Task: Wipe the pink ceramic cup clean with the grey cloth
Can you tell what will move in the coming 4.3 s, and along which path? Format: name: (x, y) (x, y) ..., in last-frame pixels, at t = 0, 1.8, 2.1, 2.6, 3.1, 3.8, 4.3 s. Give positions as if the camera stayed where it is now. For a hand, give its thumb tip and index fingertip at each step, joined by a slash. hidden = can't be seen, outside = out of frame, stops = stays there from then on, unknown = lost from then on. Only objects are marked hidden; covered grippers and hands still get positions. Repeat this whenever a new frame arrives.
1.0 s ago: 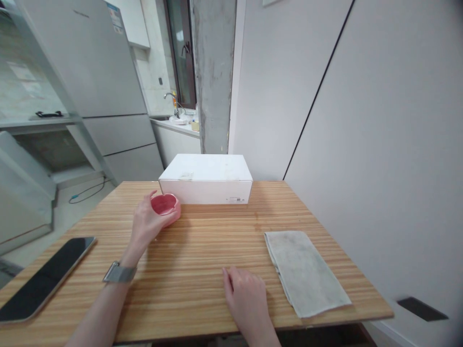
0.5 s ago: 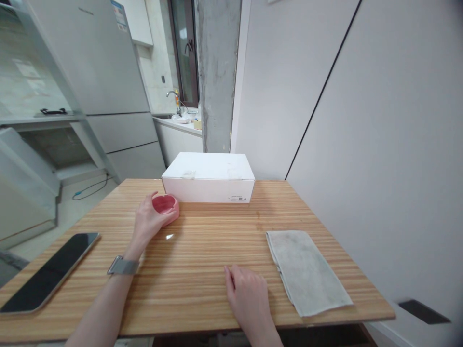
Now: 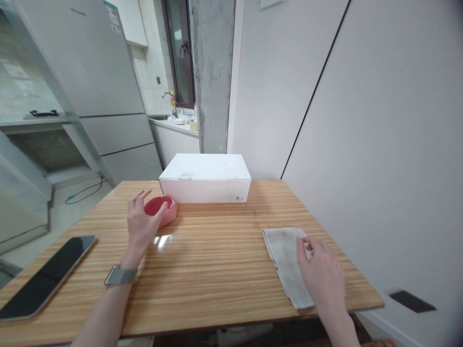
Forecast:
grey cloth: (295, 264) (128, 280) (122, 283) stops
left hand: (166, 203)/(151, 191) (116, 255)/(104, 260) (182, 257)/(182, 263) (210, 266)/(209, 277) stops
right hand: (298, 240)/(300, 244) (256, 260)/(255, 265) (241, 257)/(242, 263) (228, 264)/(228, 275) stops

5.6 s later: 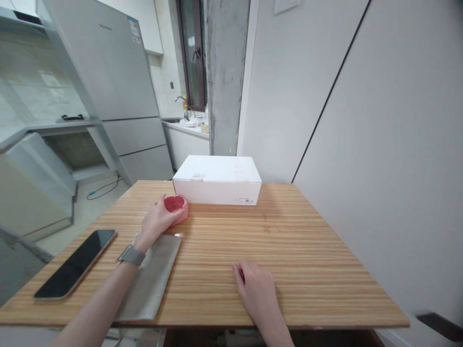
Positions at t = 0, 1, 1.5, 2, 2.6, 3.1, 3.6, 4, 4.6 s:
pink ceramic cup: hidden (221, 214) (220, 214) (220, 214) (222, 214) (228, 215) (230, 226) (218, 235) (220, 225)
grey cloth: (147, 275) (147, 275) (140, 272) (223, 270) (273, 236) (246, 207) (244, 213) (226, 228) (231, 221)
right hand: (238, 265)/(239, 278) (238, 266)/(239, 278) (233, 264)/(237, 280) (246, 249)/(236, 253) (289, 222)/(285, 220) (247, 202)/(242, 197) (242, 220)/(236, 210) (225, 253)/(210, 231) (225, 241)/(216, 220)

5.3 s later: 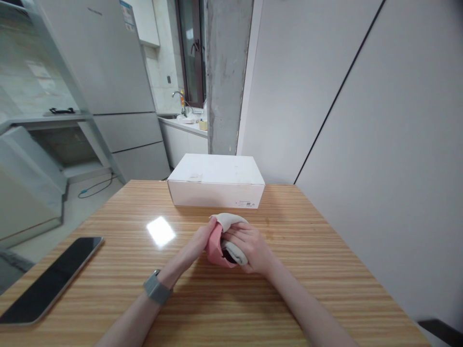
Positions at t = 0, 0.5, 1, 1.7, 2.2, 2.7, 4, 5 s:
pink ceramic cup: (219, 246) (224, 238) (219, 248) (213, 248) (223, 234) (213, 247) (219, 245) (221, 247)
grey cloth: (233, 238) (237, 232) (230, 240) (228, 245) (235, 229) (230, 244) (231, 238) (234, 239)
left hand: (216, 218)/(223, 215) (219, 219)/(233, 218) (215, 212)/(228, 216) (214, 214)/(230, 222) (218, 218)/(227, 215) (211, 214)/(231, 221) (218, 217)/(229, 220) (220, 219)/(225, 216)
right hand: (232, 258)/(218, 241) (234, 253)/(222, 233) (230, 261)/(217, 239) (226, 263)/(214, 241) (233, 248)/(221, 230) (227, 265)/(214, 246) (230, 258)/(218, 237) (232, 261)/(219, 240)

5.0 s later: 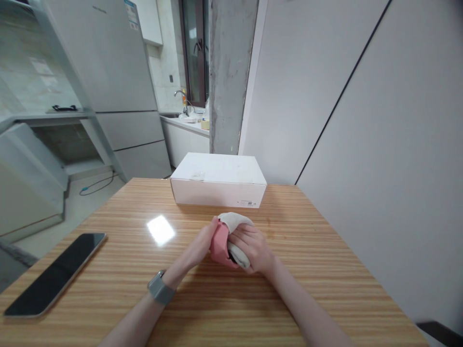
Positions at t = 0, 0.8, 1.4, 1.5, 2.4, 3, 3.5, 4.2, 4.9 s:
pink ceramic cup: (224, 245) (222, 241) (216, 217) (219, 223) (227, 231) (231, 236) (223, 235) (239, 226) (228, 228)
grey cloth: (237, 237) (234, 235) (250, 220) (248, 216) (244, 219) (246, 219) (244, 224) (253, 219) (246, 216)
left hand: (223, 217)/(227, 214) (224, 219)/(228, 220) (200, 203)/(211, 205) (203, 204)/(220, 208) unknown
right hand: (234, 259)/(222, 238) (232, 256)/(220, 235) (266, 208)/(253, 202) (264, 206)/(249, 203) (245, 223)/(240, 212) (247, 213)/(241, 211) (246, 222)/(237, 215) (260, 210)/(250, 209) (250, 211)/(242, 208)

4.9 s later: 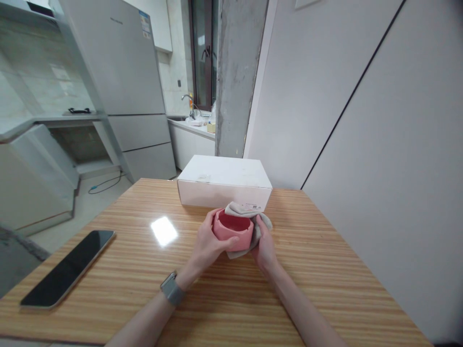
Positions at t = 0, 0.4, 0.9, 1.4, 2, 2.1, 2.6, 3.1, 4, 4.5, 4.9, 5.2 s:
pink ceramic cup: (233, 230) (237, 229) (234, 234) (238, 229) (237, 239) (235, 237) (229, 226) (228, 232) (235, 237) (241, 234) (236, 241) (233, 234)
left hand: (239, 238)/(225, 209) (236, 231)/(228, 212) (237, 241)/(231, 214) (232, 229)/(228, 213) (238, 252)/(233, 215) (238, 246)/(231, 214) (226, 224)/(220, 208) (226, 236)/(222, 209) (238, 247)/(228, 214) (234, 233)/(230, 215) (237, 255)/(234, 212) (239, 241)/(225, 206)
right hand: (255, 215)/(247, 212) (259, 218)/(251, 215) (255, 216)/(244, 215) (261, 219)/(253, 214) (256, 218)/(246, 216) (255, 219)/(246, 214) (248, 226)/(247, 214) (248, 222)/(241, 208) (255, 217)/(243, 218) (260, 217)/(250, 220) (256, 215)/(243, 219) (256, 219)/(244, 214)

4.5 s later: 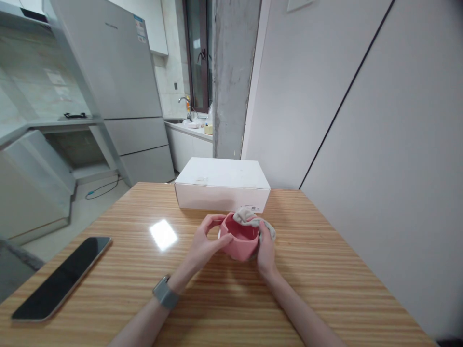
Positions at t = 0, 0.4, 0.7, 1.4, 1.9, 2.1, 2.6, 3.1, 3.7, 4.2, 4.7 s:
pink ceramic cup: (239, 237) (235, 244) (232, 237) (239, 238) (232, 236) (226, 230) (239, 234) (233, 239) (239, 233) (235, 244) (229, 231)
left hand: (233, 236)/(228, 218) (236, 259)/(233, 215) (238, 244)/(223, 209) (233, 242)/(230, 214) (233, 240)/(226, 213) (233, 234)/(218, 211) (235, 239)/(225, 216) (236, 249)/(229, 217) (232, 233)/(227, 213) (236, 256)/(233, 220) (240, 245)/(222, 212)
right hand: (259, 219)/(249, 223) (254, 218)/(242, 222) (255, 222)/(243, 216) (260, 218)/(250, 218) (254, 220)/(244, 217) (245, 225)/(240, 218) (256, 216)/(251, 215) (250, 220)/(242, 219) (256, 220)/(249, 220) (252, 221)/(247, 227) (250, 224)/(242, 223)

